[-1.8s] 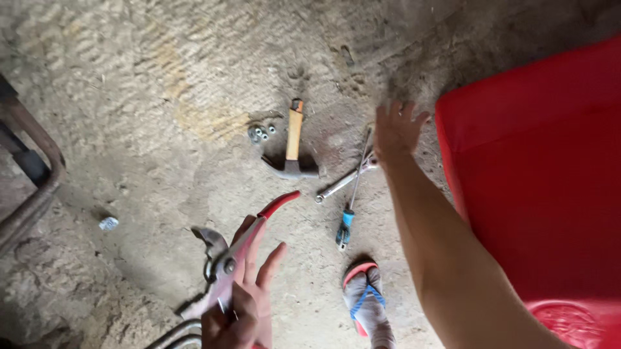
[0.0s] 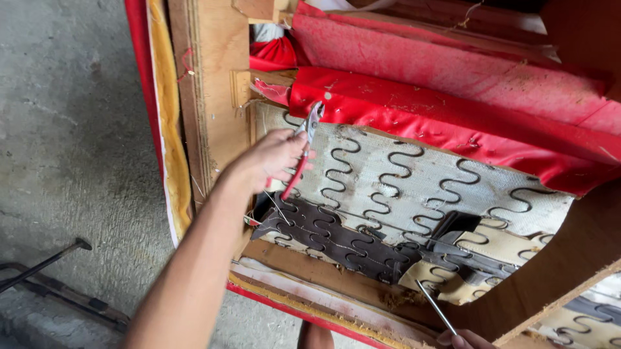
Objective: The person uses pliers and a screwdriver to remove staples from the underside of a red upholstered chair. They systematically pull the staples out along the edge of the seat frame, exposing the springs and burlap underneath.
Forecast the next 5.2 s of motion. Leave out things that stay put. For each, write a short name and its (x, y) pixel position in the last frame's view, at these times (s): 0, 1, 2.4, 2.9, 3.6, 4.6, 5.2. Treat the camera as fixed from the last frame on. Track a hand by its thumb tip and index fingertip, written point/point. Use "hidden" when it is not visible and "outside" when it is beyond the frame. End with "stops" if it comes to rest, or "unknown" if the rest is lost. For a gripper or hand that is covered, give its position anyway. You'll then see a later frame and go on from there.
red-handled pliers: (304, 147) (325, 136) (284, 138) (313, 128) (301, 130) (314, 131) (341, 135)
flathead screwdriver with dark handle: (441, 315) (432, 216) (374, 131) stops
left hand: (304, 135)/(309, 148) (328, 143)/(341, 158) (292, 124)/(289, 142) (314, 135)/(333, 148) (304, 140)/(307, 151) (319, 137)/(323, 144) (343, 146)/(360, 155)
right hand: (441, 325)/(436, 330) (437, 240)/(422, 243) (383, 149)/(381, 153) (381, 150)/(380, 158) (378, 148)/(383, 159) (377, 150)/(379, 160) (380, 152)/(380, 160)

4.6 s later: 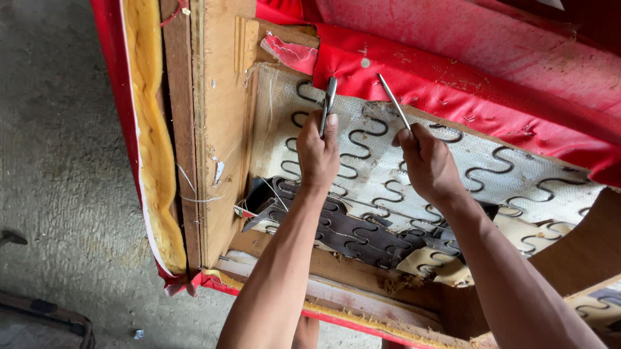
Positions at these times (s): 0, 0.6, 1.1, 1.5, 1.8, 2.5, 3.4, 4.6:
red-handled pliers: (328, 107) (365, 112) (355, 133) (339, 128) (357, 111) (377, 136) (381, 124) (399, 145)
flathead screwdriver with dark handle: (400, 112) (404, 114) (401, 113) (403, 115) (400, 116) (447, 135) (460, 165) (456, 142)
left hand: (337, 115)/(335, 123) (370, 127)/(382, 137) (361, 120)/(362, 144) (350, 103)/(344, 138) (362, 122)/(358, 153) (381, 148)/(379, 171) (384, 135)/(368, 162) (417, 131)/(408, 150)
right hand: (403, 132)/(400, 144) (410, 135)/(405, 143) (411, 132)/(406, 139) (413, 134)/(405, 140) (409, 136)/(404, 144) (451, 158)/(439, 159) (465, 187)/(455, 184) (462, 165)/(444, 166)

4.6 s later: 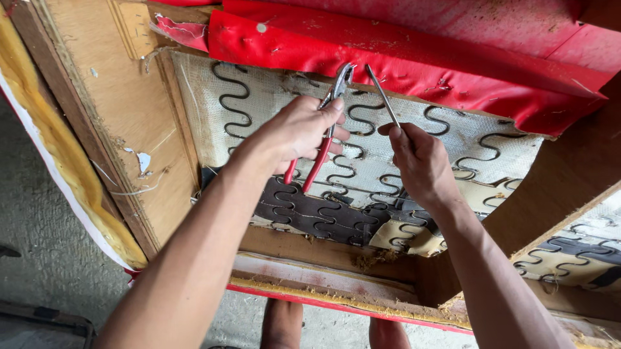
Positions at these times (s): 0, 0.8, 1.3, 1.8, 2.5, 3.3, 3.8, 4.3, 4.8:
red-handled pliers: (328, 116) (367, 115) (372, 126) (371, 109) (305, 147) (284, 31) (246, 9) (246, 115) hidden
flathead screwdriver with dark handle: (388, 107) (411, 113) (411, 110) (411, 111) (405, 126) (386, 41) (387, 64) (400, 85) (498, 140)
red vinyl upholstery flap: (383, 60) (383, 60) (383, 60) (383, 60) (383, 60) (374, 36) (377, 53) (387, 58) (387, 58)
left hand: (339, 99)/(343, 121) (375, 128)/(383, 138) (380, 111)/(384, 139) (386, 112)/(374, 145) (319, 125)/(325, 128) outside (286, 27)/(272, 25) (240, 148)/(234, 146) (300, 288)/(294, 272)
right hand: (394, 130)/(382, 133) (410, 139)/(396, 137) (411, 135)/(399, 135) (413, 137)/(399, 136) (411, 151)/(408, 146) (391, 75)/(385, 82) (386, 92)/(391, 100) (398, 119)/(396, 120) (497, 165)/(491, 163)

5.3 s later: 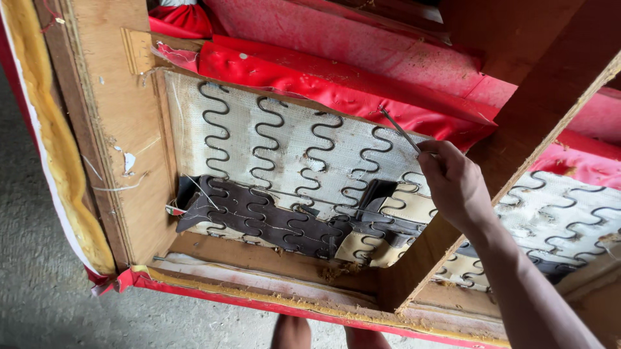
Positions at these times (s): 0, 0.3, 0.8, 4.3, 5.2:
red-handled pliers: hidden hidden (164, 283) (155, 329) (241, 288)
flathead screwdriver with dark handle: (408, 138) (408, 135) (402, 116) (399, 96) (372, 98)
left hand: (298, 302)/(292, 289) (307, 301)/(303, 288) (220, 264)/(222, 256) (222, 314)/(221, 316) (259, 296)/(258, 299)
right hand: (423, 157)/(423, 147) (426, 149)/(422, 136) (444, 131)/(413, 114) (409, 81)/(411, 84) (428, 98)/(390, 97)

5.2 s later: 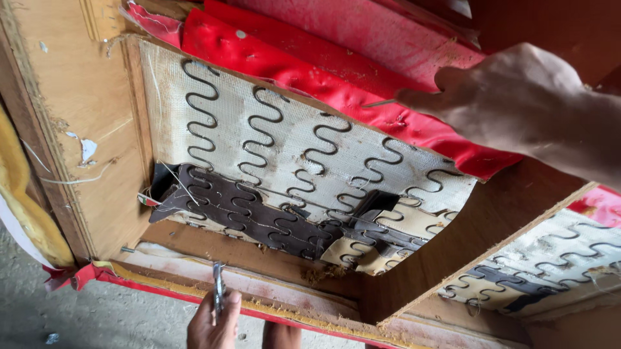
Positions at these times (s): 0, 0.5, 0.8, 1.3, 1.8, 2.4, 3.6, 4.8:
red-handled pliers: (218, 289) (243, 283) (251, 275) (234, 286) (233, 281) (345, 169) (335, 139) (359, 138)
flathead screwdriver with dark handle: (390, 102) (391, 100) (392, 105) (389, 98) (407, 107) (462, 191) (442, 264) (435, 282)
left hand: (237, 299)/(237, 301) (260, 288)/(261, 292) (267, 287)/(267, 289) (250, 292)/(246, 295) (249, 294)/(253, 291) (350, 161)/(356, 171) (342, 144)/(339, 160) (361, 152)/(356, 168)
right hand: (457, 113)/(411, 104) (486, 120)/(410, 98) (463, 128)/(411, 107) (469, 88)/(417, 84) (428, 108)/(412, 109) (480, 213)/(476, 197) (459, 291)/(450, 275) (444, 308)/(438, 288)

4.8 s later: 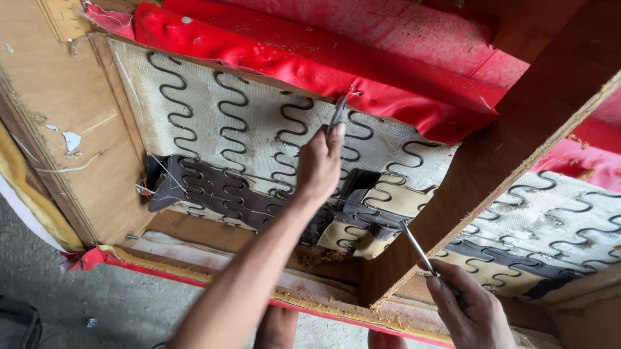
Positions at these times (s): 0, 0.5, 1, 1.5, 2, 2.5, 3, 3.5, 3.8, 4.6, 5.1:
red-handled pliers: (337, 116) (314, 196) (335, 193) (322, 204) (323, 202) (344, 202) (326, 201) (336, 195) (366, 159) (356, 134) (379, 148)
flathead screwdriver with dark handle: (425, 260) (440, 163) (415, 78) (420, 82) (421, 84) (415, 83) (428, 87) (432, 115) (455, 145) (467, 239) (465, 254)
left hand: (338, 129)/(338, 147) (319, 193)/(327, 184) (342, 185)/(348, 176) (330, 198)/(335, 192) (331, 197)/(335, 191) (351, 194)/(358, 189) (331, 201)/(338, 192) (338, 205)/(354, 198) (372, 167)/(381, 182) (365, 136)/(360, 162) (382, 156)/(376, 161)
right hand: (433, 286)/(429, 267) (454, 197)/(447, 168) (470, 73)/(430, 71) (466, 73)/(437, 74) (474, 78)/(439, 79) (456, 69)/(435, 72) (483, 71)/(446, 71) (464, 124)/(451, 120) (474, 151)/(470, 135) (485, 263)/(484, 247) (482, 283)/(479, 264)

